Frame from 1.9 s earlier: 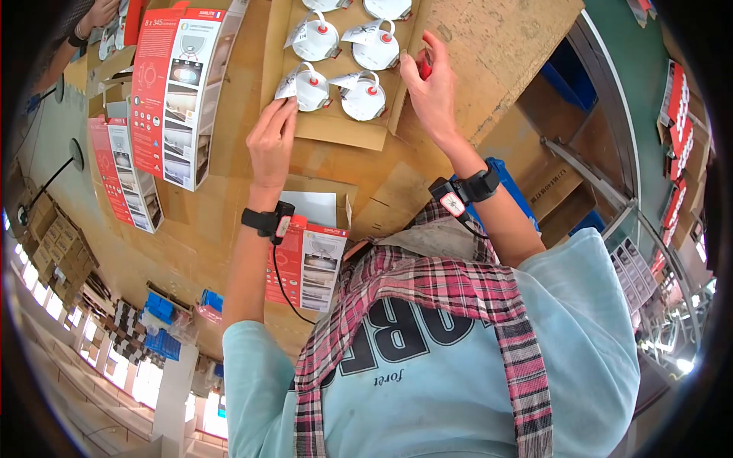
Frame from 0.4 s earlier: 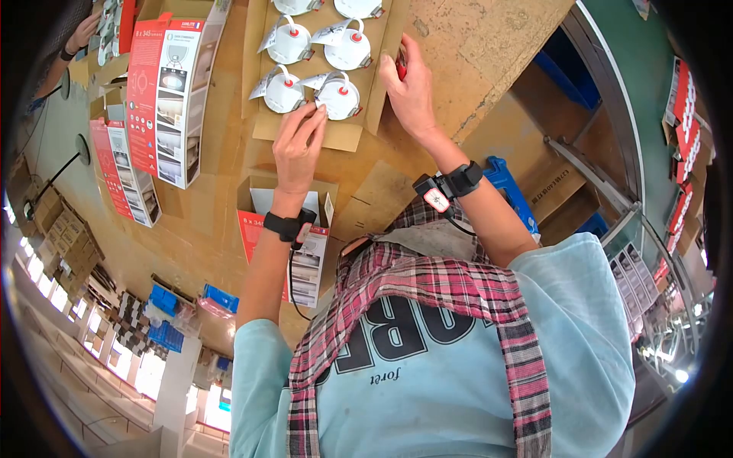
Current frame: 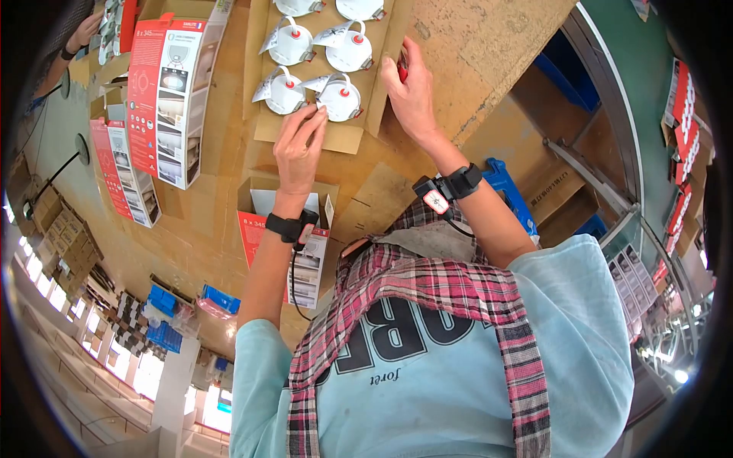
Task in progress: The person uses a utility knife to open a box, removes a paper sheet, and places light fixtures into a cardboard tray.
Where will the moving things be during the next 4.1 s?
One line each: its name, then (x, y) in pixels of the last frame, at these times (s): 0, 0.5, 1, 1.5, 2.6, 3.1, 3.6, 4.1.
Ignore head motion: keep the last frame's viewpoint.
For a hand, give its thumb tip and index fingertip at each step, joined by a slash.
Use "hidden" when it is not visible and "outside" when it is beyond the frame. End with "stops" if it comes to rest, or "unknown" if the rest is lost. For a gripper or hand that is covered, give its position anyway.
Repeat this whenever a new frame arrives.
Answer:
left hand: (323, 120)/(323, 109) (318, 69)/(320, 56) (333, 70)/(331, 59) (333, 69)/(332, 59) (270, 64)/(269, 57) (269, 19)/(269, 11) (275, 15)/(275, 6) (277, 15)/(275, 8)

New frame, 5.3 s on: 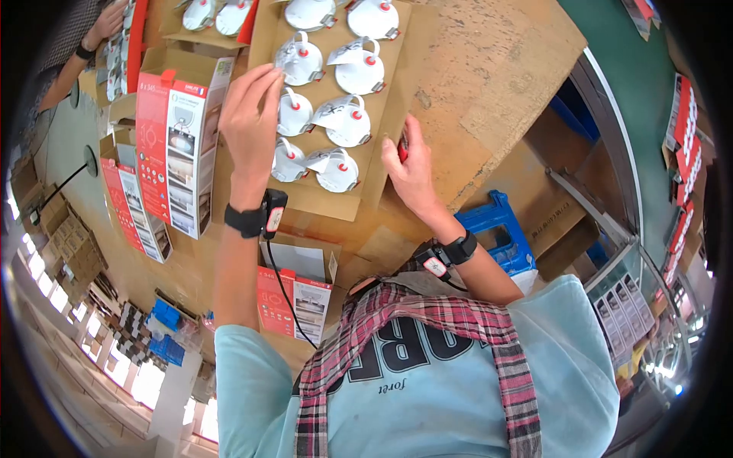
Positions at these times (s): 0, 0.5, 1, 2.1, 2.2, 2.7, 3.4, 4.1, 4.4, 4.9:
left hand: (279, 82)/(278, 71) (338, 91)/(338, 78) (341, 91)/(340, 84) (339, 90)/(339, 83) (338, 92)/(339, 82) (313, 86)/(319, 69) (288, 25)/(287, 16) (293, 26)/(292, 18) (293, 26)/(290, 18) (295, 19)/(294, 6)

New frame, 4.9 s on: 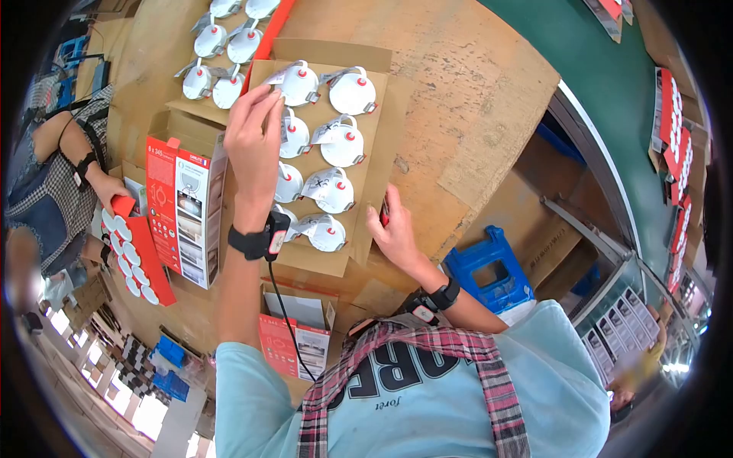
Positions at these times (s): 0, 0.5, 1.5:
left hand: (280, 104)/(278, 91) (333, 111)/(333, 101) (306, 108)/(308, 93)

